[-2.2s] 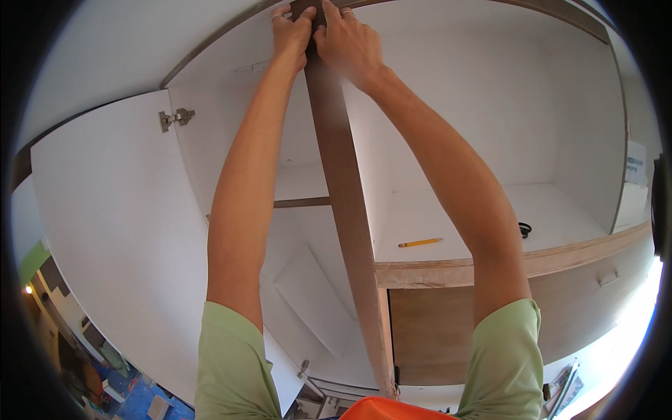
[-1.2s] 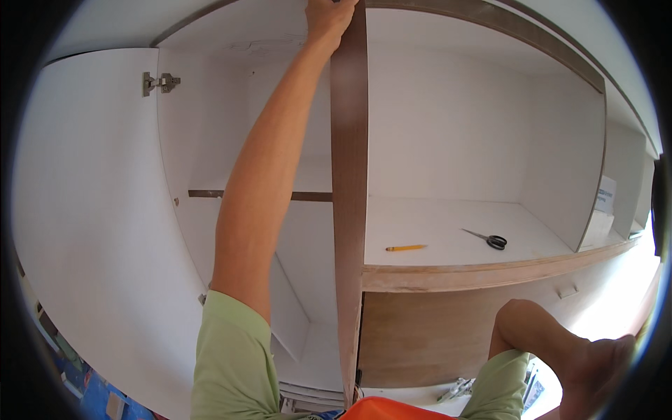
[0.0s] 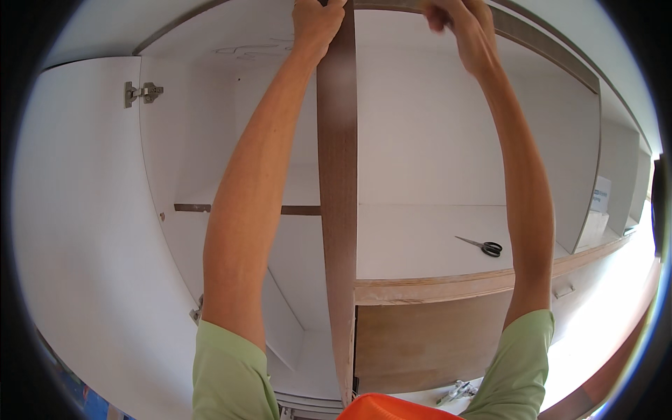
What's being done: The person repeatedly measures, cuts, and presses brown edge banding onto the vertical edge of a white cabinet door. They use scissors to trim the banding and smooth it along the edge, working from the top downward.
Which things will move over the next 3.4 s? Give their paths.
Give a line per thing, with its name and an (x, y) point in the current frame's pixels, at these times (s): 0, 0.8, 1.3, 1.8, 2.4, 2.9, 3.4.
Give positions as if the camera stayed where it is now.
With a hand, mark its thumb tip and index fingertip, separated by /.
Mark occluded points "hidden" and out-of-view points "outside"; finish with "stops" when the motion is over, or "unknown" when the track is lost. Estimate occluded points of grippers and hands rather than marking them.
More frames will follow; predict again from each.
right hand: (431, 1)/(427, 8) outside outside outside outside outside outside

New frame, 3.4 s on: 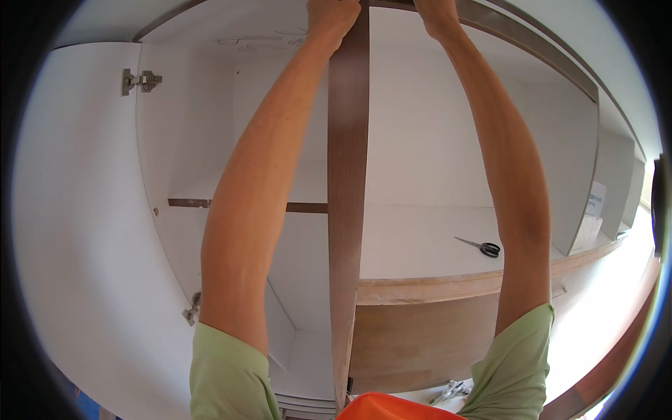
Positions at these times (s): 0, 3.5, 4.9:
brown edge banding strip: (346, 189) (347, 414) (358, 413)
left hand: outside (344, 400)/(331, 391) (355, 409)/(347, 401)
right hand: outside (567, 364)/(565, 344) unknown

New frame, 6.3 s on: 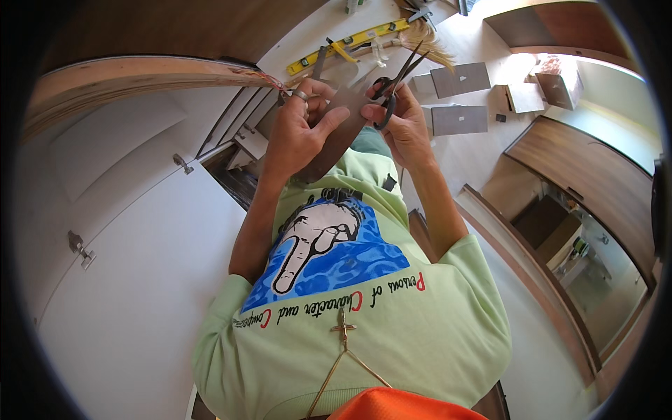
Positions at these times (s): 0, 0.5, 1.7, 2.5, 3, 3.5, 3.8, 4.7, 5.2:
brown edge banding strip: (344, 110) (321, 104) (325, 107) (319, 107) (315, 104) (313, 105) (314, 106) (315, 115) (287, 139)
black-handled scissors: (393, 86) (394, 148) (363, 142) (359, 140) (357, 139) (356, 141) (357, 141) (399, 53) (304, 88)
left hand: (344, 113)/(334, 101) (312, 119)/(305, 120) (324, 114)/(323, 116) (319, 116)/(322, 112) (314, 114)/(317, 107) (312, 114)/(315, 107) (313, 115)/(315, 107) (309, 127)/(310, 120) (259, 151)/(258, 152)
right hand: (369, 110)/(378, 89) (394, 157)/(382, 150) (372, 159)/(362, 150) (365, 160)/(360, 148) (360, 163)/(363, 152) (356, 164)/(364, 152) (357, 163)/(364, 153) (384, 85)/(369, 70) (304, 126)/(300, 100)

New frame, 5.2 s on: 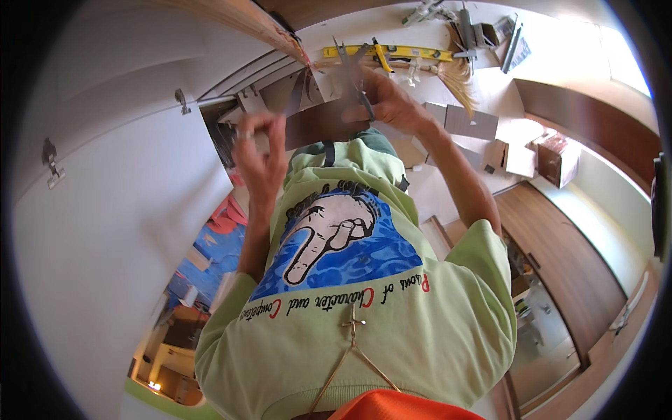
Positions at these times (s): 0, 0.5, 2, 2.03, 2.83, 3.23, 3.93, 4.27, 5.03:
brown edge banding strip: (320, 123) (286, 109) (307, 87) (306, 87) (294, 90) (295, 92) (301, 97) (301, 99) (300, 103)
black-handled scissors: (357, 84) (326, 74) (372, 138) (372, 138) (365, 138) (366, 140) (370, 144) (370, 145) (366, 150)
left hand: (292, 125)/(289, 124) (264, 110)/(278, 98) (282, 69)/(278, 54) (282, 70)/(278, 55) (276, 77)/(268, 63) (275, 80)/(267, 65) (290, 88)/(280, 73) (284, 89)/(282, 75) (282, 92)/(283, 80)
right hand: (343, 119)/(347, 92) (320, 115)/(323, 94) (384, 159)/(379, 143) (384, 160)/(379, 144) (374, 159)/(377, 145) (375, 162)/(380, 149) (379, 164)/(376, 154) (378, 165)/(371, 156) (375, 172)/(381, 161)

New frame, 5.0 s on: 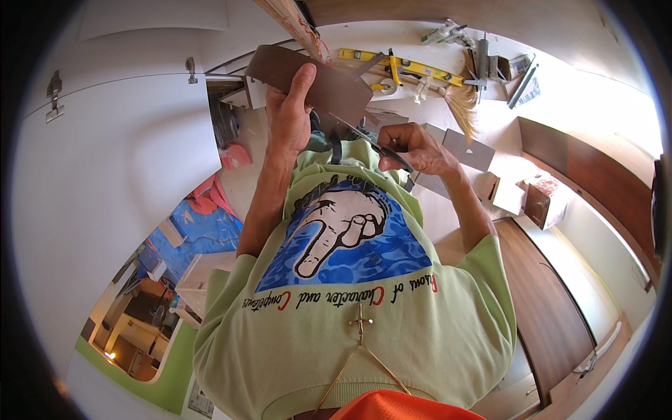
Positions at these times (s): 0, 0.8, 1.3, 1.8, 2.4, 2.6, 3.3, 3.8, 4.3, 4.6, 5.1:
brown edge banding strip: (321, 84) (321, 87) (320, 88) (321, 91) (322, 95) (322, 97) (322, 98) (330, 102) (329, 101) (326, 102) (322, 103)
black-handled scissors: (374, 144) (370, 145) (366, 145) (364, 146) (363, 148) (363, 149) (362, 146) (365, 150) (364, 150) (360, 151) (357, 155)
left hand: (307, 68)/(310, 58) (310, 74)/(308, 62) (307, 75)/(308, 65) (312, 81)/(307, 69) (310, 83)/(315, 73) (310, 84)/(316, 76) (311, 86)/(316, 77) (321, 90)/(325, 83) (316, 87)/(319, 75) (313, 88)/(316, 76) (313, 89)/(308, 76)
right hand: (379, 166)/(384, 159) (373, 163)/(370, 160) (371, 164)/(368, 159) (367, 166)/(369, 160) (365, 168)/(367, 164) (366, 171)/(372, 163) (367, 169)/(372, 160) (372, 170)/(368, 162) (370, 172)/(370, 165) (367, 171)/(366, 166) (358, 176)/(362, 166)

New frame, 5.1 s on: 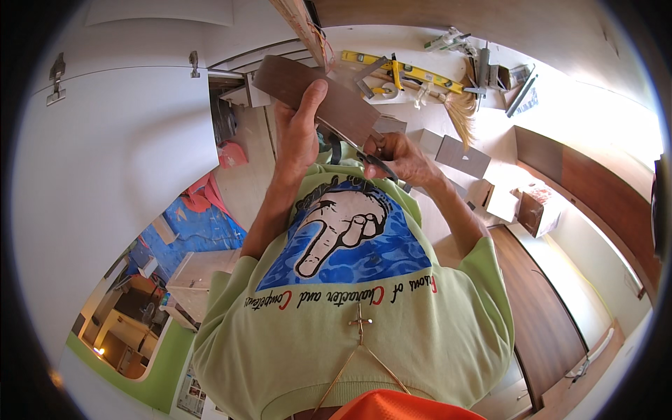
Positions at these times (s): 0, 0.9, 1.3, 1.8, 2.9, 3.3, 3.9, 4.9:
brown edge banding strip: (333, 101) (311, 54) (282, 59) (279, 60) (274, 59) (287, 60) (287, 60) (296, 66)
black-handled scissors: (363, 154) (407, 44) (397, 30) (369, 119) (343, 104) (353, 109) (349, 111) (352, 118)
left hand: (325, 85)/(320, 73) (272, 64)/(295, 47) (261, 68)/(272, 47) (263, 63)/(268, 45) (261, 66)/(261, 45) (277, 66)/(277, 50) (278, 66)/(287, 58) (285, 73)/(296, 64)
right hand: (365, 175)/(367, 166) (360, 60)/(374, 34) (380, 61)/(372, 43) (377, 143)/(375, 131) (359, 129)/(361, 122) (361, 129)/(367, 128) (358, 130)/(363, 128) (359, 139)/(367, 130)

